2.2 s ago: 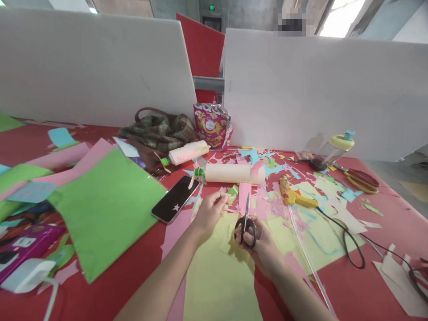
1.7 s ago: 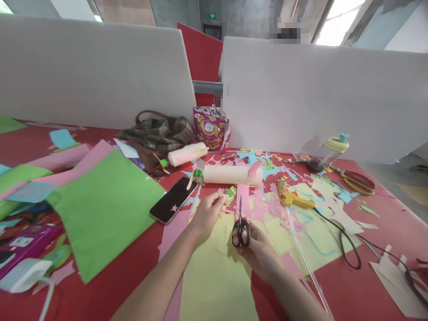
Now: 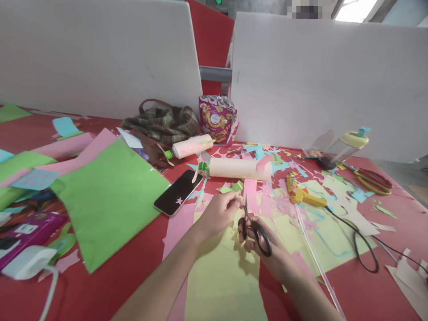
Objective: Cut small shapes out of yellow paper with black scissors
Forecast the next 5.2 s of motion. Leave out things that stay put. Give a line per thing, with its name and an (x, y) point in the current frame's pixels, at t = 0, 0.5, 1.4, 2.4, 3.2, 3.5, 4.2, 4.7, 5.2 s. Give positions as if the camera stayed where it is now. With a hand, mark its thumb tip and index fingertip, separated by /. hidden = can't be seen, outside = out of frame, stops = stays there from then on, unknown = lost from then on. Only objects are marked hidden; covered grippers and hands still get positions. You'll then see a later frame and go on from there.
black-handled scissors: (248, 222) (248, 221) (254, 219) (260, 216) stops
small yellow paper cutout: (242, 201) (242, 200) (249, 198) (254, 195) stops
left hand: (241, 201)/(241, 211) (240, 199)/(241, 211) (248, 197)/(247, 209) (253, 195)/(251, 207) (252, 195)/(248, 207) (251, 196)/(246, 208) (250, 196)/(245, 208) (249, 194)/(242, 206) (249, 193)/(243, 205)
right hand: (259, 236)/(250, 229) (258, 237)/(249, 230) (270, 235)/(257, 227) (263, 228)/(260, 226) (261, 229)/(259, 224) (261, 230)/(259, 226) (264, 228)/(262, 225) stops

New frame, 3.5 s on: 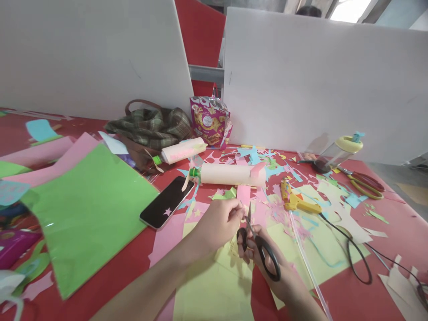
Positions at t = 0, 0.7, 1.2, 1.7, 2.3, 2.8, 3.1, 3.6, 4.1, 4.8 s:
left hand: (242, 210)/(237, 224) (242, 210)/(236, 224) (241, 208)/(233, 221) (241, 207)/(234, 220) (244, 210)/(235, 221) (245, 210)/(238, 223) (246, 210)/(237, 223) (247, 214)/(244, 226) stops

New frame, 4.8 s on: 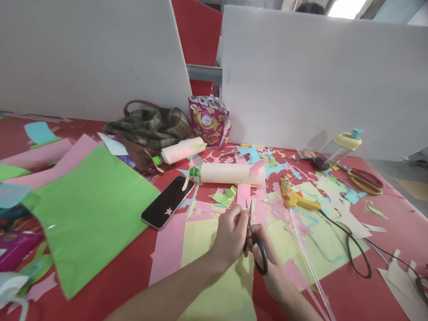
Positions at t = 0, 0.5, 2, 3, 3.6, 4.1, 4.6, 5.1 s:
black-handled scissors: (251, 231) (251, 232) (251, 228) (264, 226) (269, 225) (260, 225) (250, 234) (249, 232)
small yellow paper cutout: (247, 210) (247, 211) (246, 209) (250, 234) (254, 231) (243, 214) (240, 206) (242, 208)
left hand: (249, 213)/(246, 226) (250, 214)/(246, 227) (247, 211)/(241, 224) (249, 240)/(244, 248) (253, 231)/(243, 242) (245, 211)/(238, 226) (239, 204)/(238, 219) (242, 210)/(240, 224)
right hand: (254, 242)/(249, 243) (254, 242)/(249, 244) (249, 238)/(252, 240) (252, 239)/(261, 228) (256, 233)/(264, 226) (259, 233)/(260, 232) (262, 251)/(252, 243) (262, 249)/(252, 242)

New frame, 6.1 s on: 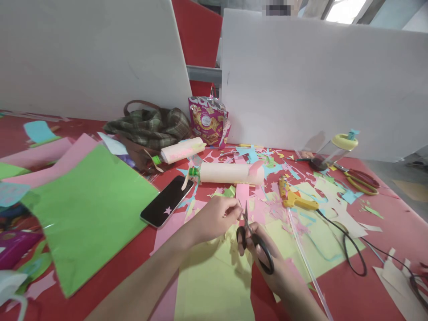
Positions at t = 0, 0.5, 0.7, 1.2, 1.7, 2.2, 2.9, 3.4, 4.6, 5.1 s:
black-handled scissors: (249, 231) (250, 232) (249, 231) (249, 231) (249, 231) (249, 231) (252, 229) (252, 231) (257, 225) (269, 222)
small yellow paper cutout: (241, 207) (242, 207) (242, 207) (241, 207) (242, 208) (243, 209) (248, 209) (249, 212) (244, 207) (253, 232)
left hand: (241, 209)/(238, 222) (241, 207)/(240, 222) (241, 207)/(239, 222) (241, 207)/(237, 221) (241, 209)/(238, 224) (243, 208)/(239, 223) (248, 210)/(243, 226) (250, 212)/(245, 228) (246, 209)/(240, 224) (253, 236)/(249, 249)
right hand: (259, 246)/(249, 241) (259, 244)/(250, 243) (258, 245)/(250, 242) (257, 247)/(252, 242) (257, 246)/(251, 242) (257, 244)/(252, 243) (259, 240)/(253, 243) (257, 243)/(251, 243) (257, 231)/(258, 234) (258, 231)/(267, 225)

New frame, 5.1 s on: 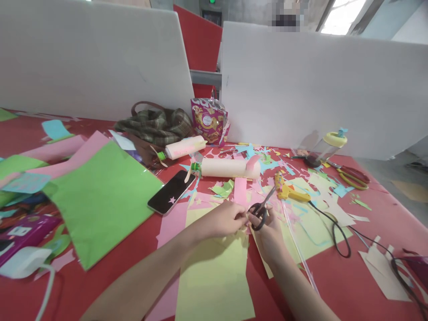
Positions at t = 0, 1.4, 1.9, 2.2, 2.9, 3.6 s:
black-handled scissors: (262, 208) (247, 216) (248, 217) (249, 214) (242, 219) (241, 219)
left hand: (247, 219)/(243, 230) (194, 205)/(196, 207) (195, 203)/(198, 206) (213, 211)/(214, 213) (222, 235)/(221, 238) (223, 238)/(220, 236)
right hand: (252, 215)/(261, 210) (237, 228)/(248, 221) (239, 227)/(249, 222) (242, 224)/(253, 221) (238, 225)/(244, 224) (237, 226)/(241, 225)

